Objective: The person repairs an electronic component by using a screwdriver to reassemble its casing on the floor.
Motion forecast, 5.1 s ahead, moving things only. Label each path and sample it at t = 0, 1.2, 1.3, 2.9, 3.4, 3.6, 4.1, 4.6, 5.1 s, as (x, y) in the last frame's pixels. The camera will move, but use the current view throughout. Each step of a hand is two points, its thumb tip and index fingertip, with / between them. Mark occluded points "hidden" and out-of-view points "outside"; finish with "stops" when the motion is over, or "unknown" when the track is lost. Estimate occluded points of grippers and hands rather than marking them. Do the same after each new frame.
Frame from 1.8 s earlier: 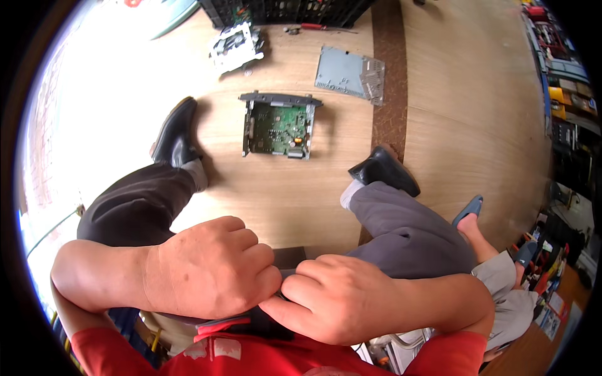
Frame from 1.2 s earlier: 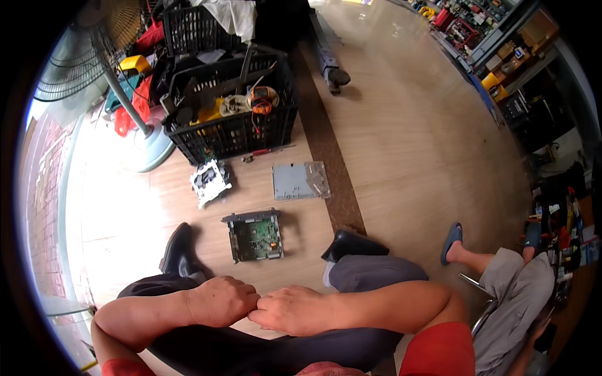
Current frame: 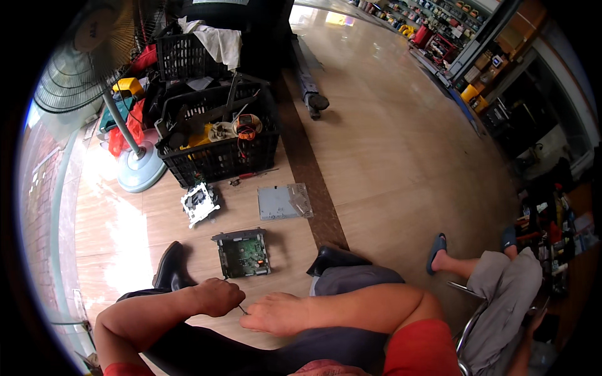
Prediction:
small green-handled screwdriver: (243, 310) (258, 320) (258, 320) (256, 307) (254, 306) (256, 306) (256, 304) (252, 300) (255, 304)
left hand: (233, 304)/(233, 301) (247, 314)/(242, 312) (248, 315)/(243, 312) (271, 365)/(297, 351) outside/(301, 359) outside/(303, 361) outside/(298, 352) (260, 375)/(286, 347) (261, 374)/(289, 347)
right hand: (255, 330)/(257, 324) (267, 328)/(266, 326) (266, 328)/(266, 326) (271, 319)/(267, 318) (268, 318)/(265, 316) (268, 323)/(268, 317) (270, 316)/(268, 313) (265, 314)/(262, 311) (268, 317)/(266, 314)

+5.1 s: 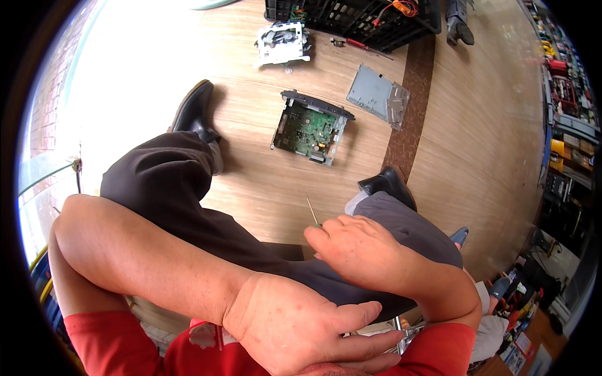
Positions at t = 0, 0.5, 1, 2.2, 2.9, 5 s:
right hand: (327, 249)/(325, 241) (328, 251)/(324, 243) (328, 251)/(325, 244) (325, 252)/(324, 244) (325, 252)/(325, 245) (321, 261)/(325, 248)

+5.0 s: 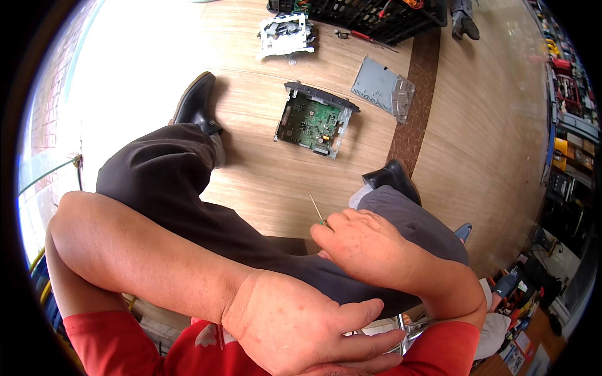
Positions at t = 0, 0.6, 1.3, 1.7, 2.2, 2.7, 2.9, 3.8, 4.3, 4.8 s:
left hand: (318, 371)/(369, 359) (323, 372)/(375, 360) (325, 367)/(382, 355) (328, 371)/(374, 361) (315, 370)/(369, 359) (329, 371)/(379, 363) (328, 370)/(378, 363) unknown

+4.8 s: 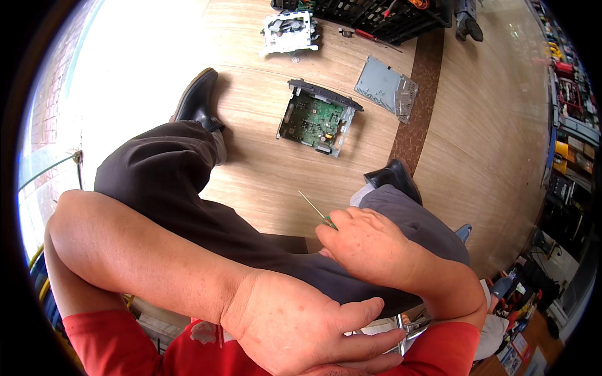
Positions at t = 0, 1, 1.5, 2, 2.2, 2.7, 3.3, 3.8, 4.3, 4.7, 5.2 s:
right hand: (329, 250)/(333, 240) (329, 248)/(328, 232) (326, 252)/(326, 229) (328, 251)/(329, 230) (328, 251)/(329, 232) (328, 253)/(324, 225) (329, 252)/(327, 226) (329, 253)/(324, 223) (329, 251)/(327, 228) stops

